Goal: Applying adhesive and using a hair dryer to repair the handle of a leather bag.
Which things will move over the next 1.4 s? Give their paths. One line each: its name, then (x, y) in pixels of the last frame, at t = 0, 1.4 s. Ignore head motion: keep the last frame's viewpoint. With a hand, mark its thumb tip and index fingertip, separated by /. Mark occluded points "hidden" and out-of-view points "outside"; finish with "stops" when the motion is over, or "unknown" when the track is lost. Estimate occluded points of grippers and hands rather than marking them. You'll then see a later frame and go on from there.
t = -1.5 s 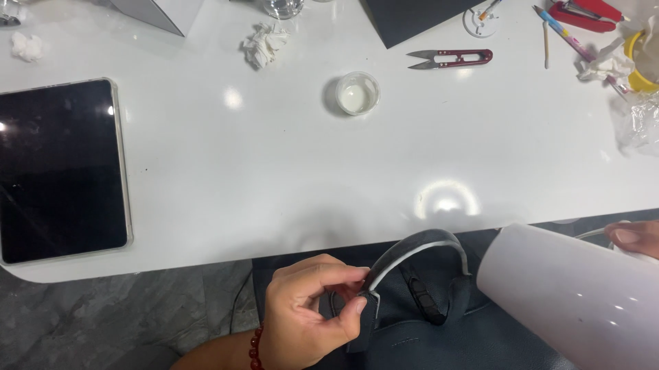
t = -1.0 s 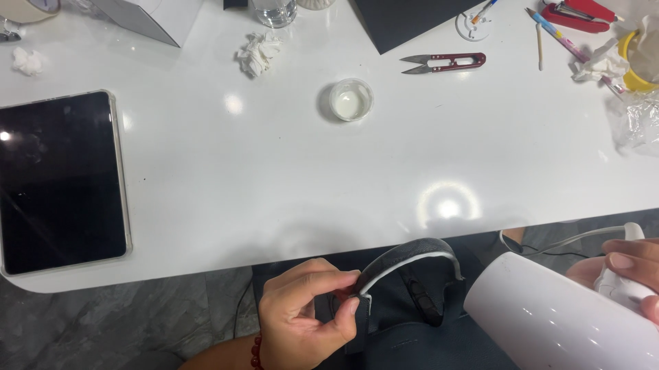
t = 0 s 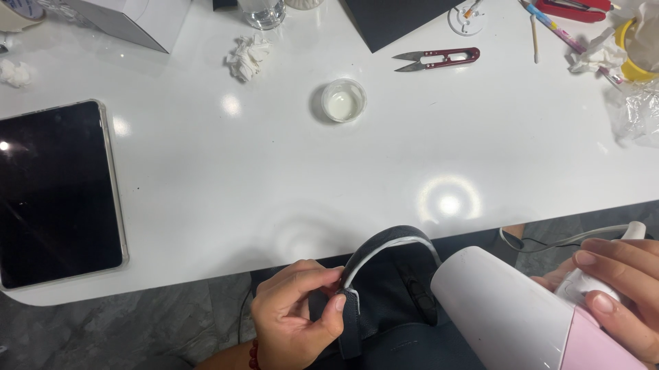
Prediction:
white and pink hair dryer: (546, 327) (506, 275)
dark navy leather handbag: (389, 317) (369, 333)
right hand: (550, 311)/(591, 290) (539, 265)/(540, 196)

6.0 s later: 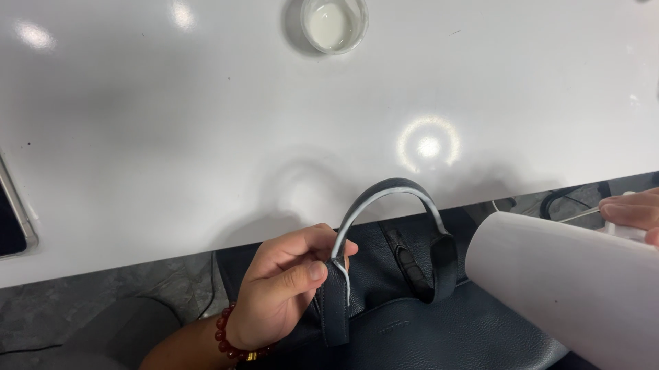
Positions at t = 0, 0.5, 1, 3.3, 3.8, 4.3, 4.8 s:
white and pink hair dryer: hidden hidden (597, 289) hidden hidden outside outside
dark navy leather handbag: (386, 303) (383, 301) (373, 302) (358, 334) (333, 309) (318, 297) (327, 289)
left hand: (319, 267)/(348, 248) (323, 276)/(350, 255) (329, 289)/(347, 265) (362, 312)/(352, 277) (394, 346)/(384, 304) outside/(392, 332) (408, 335)/(401, 344)

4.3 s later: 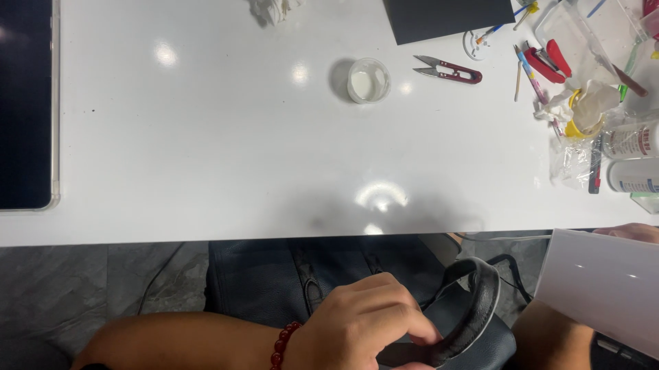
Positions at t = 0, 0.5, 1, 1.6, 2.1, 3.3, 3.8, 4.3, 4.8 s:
white and pink hair dryer: (614, 288) (620, 332) (644, 364) outside outside (568, 147) (579, 164) stops
dark navy leather handbag: (355, 308) (361, 302) (375, 299) (393, 297) (429, 322) (435, 342) (416, 343) (405, 338) (410, 340)
left hand: outside/(421, 343) (440, 343)/(430, 353) (435, 350)/(432, 356) (444, 357)/(429, 355) (438, 359)/(434, 333) (405, 220)/(413, 236) (378, 228)/(393, 234) (398, 300)/(404, 248) (402, 299)/(401, 234)
right hand: (643, 286)/(645, 266) (636, 301)/(653, 284) (616, 350)/outside (658, 369)/outside (602, 321)/(644, 285) (533, 192)/(561, 171) (450, 272)/(431, 239) (434, 292)/(424, 272) (440, 297)/(426, 274)

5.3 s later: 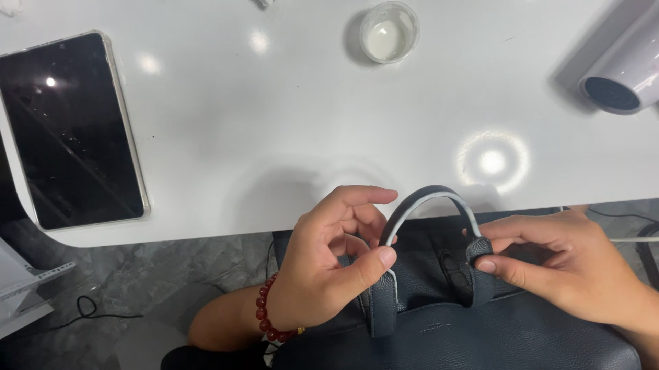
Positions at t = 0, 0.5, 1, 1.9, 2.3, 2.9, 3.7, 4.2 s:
left hand: (389, 255)/(393, 195) (394, 252)/(398, 196) (394, 247)/(399, 197) (384, 260)/(402, 227) (381, 262)/(399, 230) (379, 263)/(397, 228) (384, 274)/(402, 240) (386, 280)/(406, 246)
right hand: (489, 266)/(474, 239) (489, 268)/(473, 241) (488, 271)/(468, 242) (489, 255)/(467, 237) (493, 257)/(467, 235) (492, 236)/(467, 221) (486, 247)/(471, 229) (488, 251)/(474, 230)

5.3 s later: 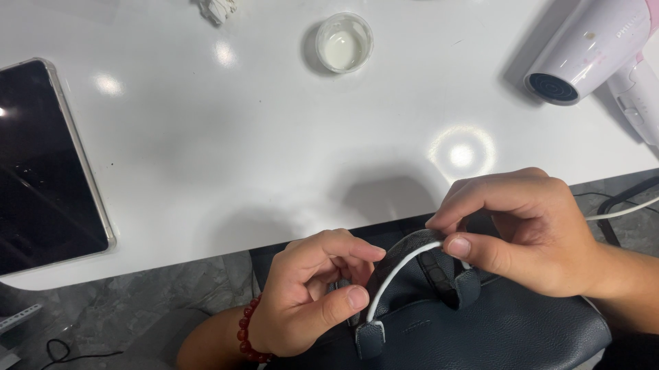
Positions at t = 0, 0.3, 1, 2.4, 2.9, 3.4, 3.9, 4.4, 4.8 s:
dark navy leather handbag: (415, 311) (415, 313) (415, 312) (418, 311) (414, 317) (408, 323) stops
left hand: (359, 291)/(378, 256) (362, 291)/(380, 255) (362, 292)/(382, 256) (361, 256)/(390, 264) (374, 260)/(377, 285) (395, 276)/(392, 295) (395, 272)/(405, 294) (393, 268)/(405, 290) (391, 263)/(401, 290)
right hand: (455, 244)/(439, 229) (453, 246)/(435, 225) (447, 252)/(430, 232) (442, 252)/(417, 226) (442, 263)/(417, 229) (424, 285)/(427, 259) (429, 285)/(424, 265) (437, 287)/(425, 271) (432, 282)/(420, 264)

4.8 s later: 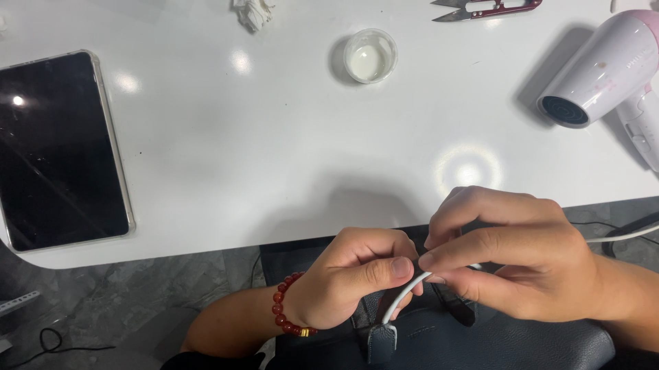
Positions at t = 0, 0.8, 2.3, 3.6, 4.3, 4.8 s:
dark navy leather handbag: (420, 319) (417, 318) (410, 316) (433, 304) stops
left hand: (402, 262)/(409, 290) (399, 258)/(411, 283) (399, 256)/(408, 272) (377, 255)/(386, 268) (369, 267)/(371, 276) (374, 274)/(373, 280)
right hand: (443, 281)/(433, 262) (440, 281)/(426, 265) (427, 285)/(416, 269) (436, 245)/(459, 232) (444, 254)/(471, 243) (437, 248)/(465, 232)

